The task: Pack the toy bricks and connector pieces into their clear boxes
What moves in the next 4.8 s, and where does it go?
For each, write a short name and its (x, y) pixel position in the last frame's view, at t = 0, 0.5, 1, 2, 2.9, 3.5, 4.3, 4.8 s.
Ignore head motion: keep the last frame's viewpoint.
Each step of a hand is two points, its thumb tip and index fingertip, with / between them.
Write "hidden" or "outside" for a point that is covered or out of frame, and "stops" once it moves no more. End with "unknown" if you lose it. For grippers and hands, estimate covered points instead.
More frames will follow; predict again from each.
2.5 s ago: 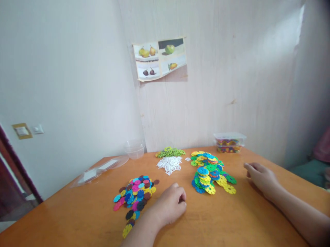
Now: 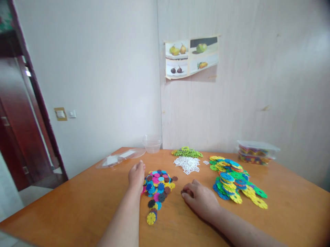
small black disc: (162, 197) (162, 197) (162, 197) (162, 197) (165, 199) (180, 195) (181, 197) (182, 198)
small yellow disc: hidden hidden hidden (171, 190) (171, 190) (171, 190) (172, 189) (180, 191)
left hand: (142, 162)/(145, 165) (149, 162)/(152, 167) (149, 159)/(153, 166) (147, 158)/(153, 166) (149, 158)/(153, 166) stops
right hand: (187, 194)/(185, 194) (183, 194)/(178, 195) (175, 192)/(174, 188) (186, 200)/(182, 195) (167, 203)/(167, 200) (183, 195)/(183, 195) (173, 193)/(177, 192) (182, 192)/(182, 191)

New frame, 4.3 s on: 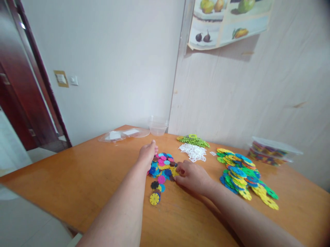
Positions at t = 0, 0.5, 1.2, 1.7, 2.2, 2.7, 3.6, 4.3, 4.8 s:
small yellow disc: (176, 174) (184, 177) (184, 182) (184, 182) (184, 182) hidden hidden hidden hidden
small brown disc: (180, 164) (180, 164) (180, 163) (186, 169) (187, 180) hidden hidden hidden hidden
small yellow disc: (154, 199) (154, 199) (154, 199) (154, 199) (154, 199) (154, 199) (154, 198) (186, 177) (186, 182)
left hand: (155, 140)/(158, 148) (156, 141)/(158, 148) (157, 142)/(160, 149) (159, 142)/(160, 149) (159, 144)/(160, 149) stops
right hand: (177, 178)/(180, 177) (187, 178)/(186, 177) (183, 166)/(180, 165) (188, 172)/(189, 169) (185, 178)/(187, 179) (184, 186)/(188, 181) (156, 206)/(155, 198) (188, 181)/(185, 178) (180, 185)/(178, 183)

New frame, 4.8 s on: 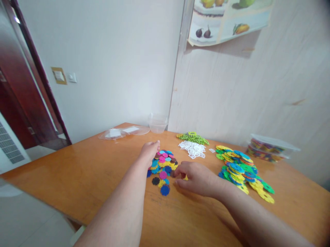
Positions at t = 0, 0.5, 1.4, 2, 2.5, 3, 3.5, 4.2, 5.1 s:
small dark blue disc: (165, 190) (166, 188) (184, 176) hidden hidden hidden hidden hidden hidden
small brown disc: hidden hidden (166, 189) (168, 186) (184, 176) hidden hidden hidden hidden
small pink disc: (163, 175) (163, 175) (163, 175) (163, 175) (163, 175) (163, 175) (163, 178) (186, 175) (190, 170)
left hand: (160, 142)/(160, 147) (160, 142)/(160, 147) (160, 142)/(160, 148) (160, 142)/(160, 147) (160, 142)/(160, 148) (160, 142)/(160, 148) (161, 142)/(160, 148) (162, 142)/(163, 149) (168, 144)/(169, 153)
right hand: (179, 181)/(177, 179) (167, 192)/(171, 189) (184, 178)/(184, 174) (172, 185)/(174, 187) (187, 178)/(187, 175) (170, 184)/(169, 184) (167, 179)/(167, 181) (188, 177)/(188, 174) (189, 175)/(189, 173)

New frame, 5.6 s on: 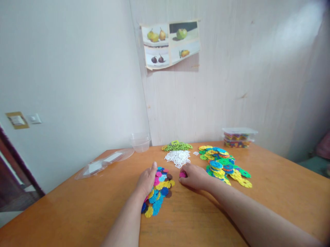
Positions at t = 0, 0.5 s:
right hand: (183, 179)/(184, 178) (179, 174)/(176, 171)

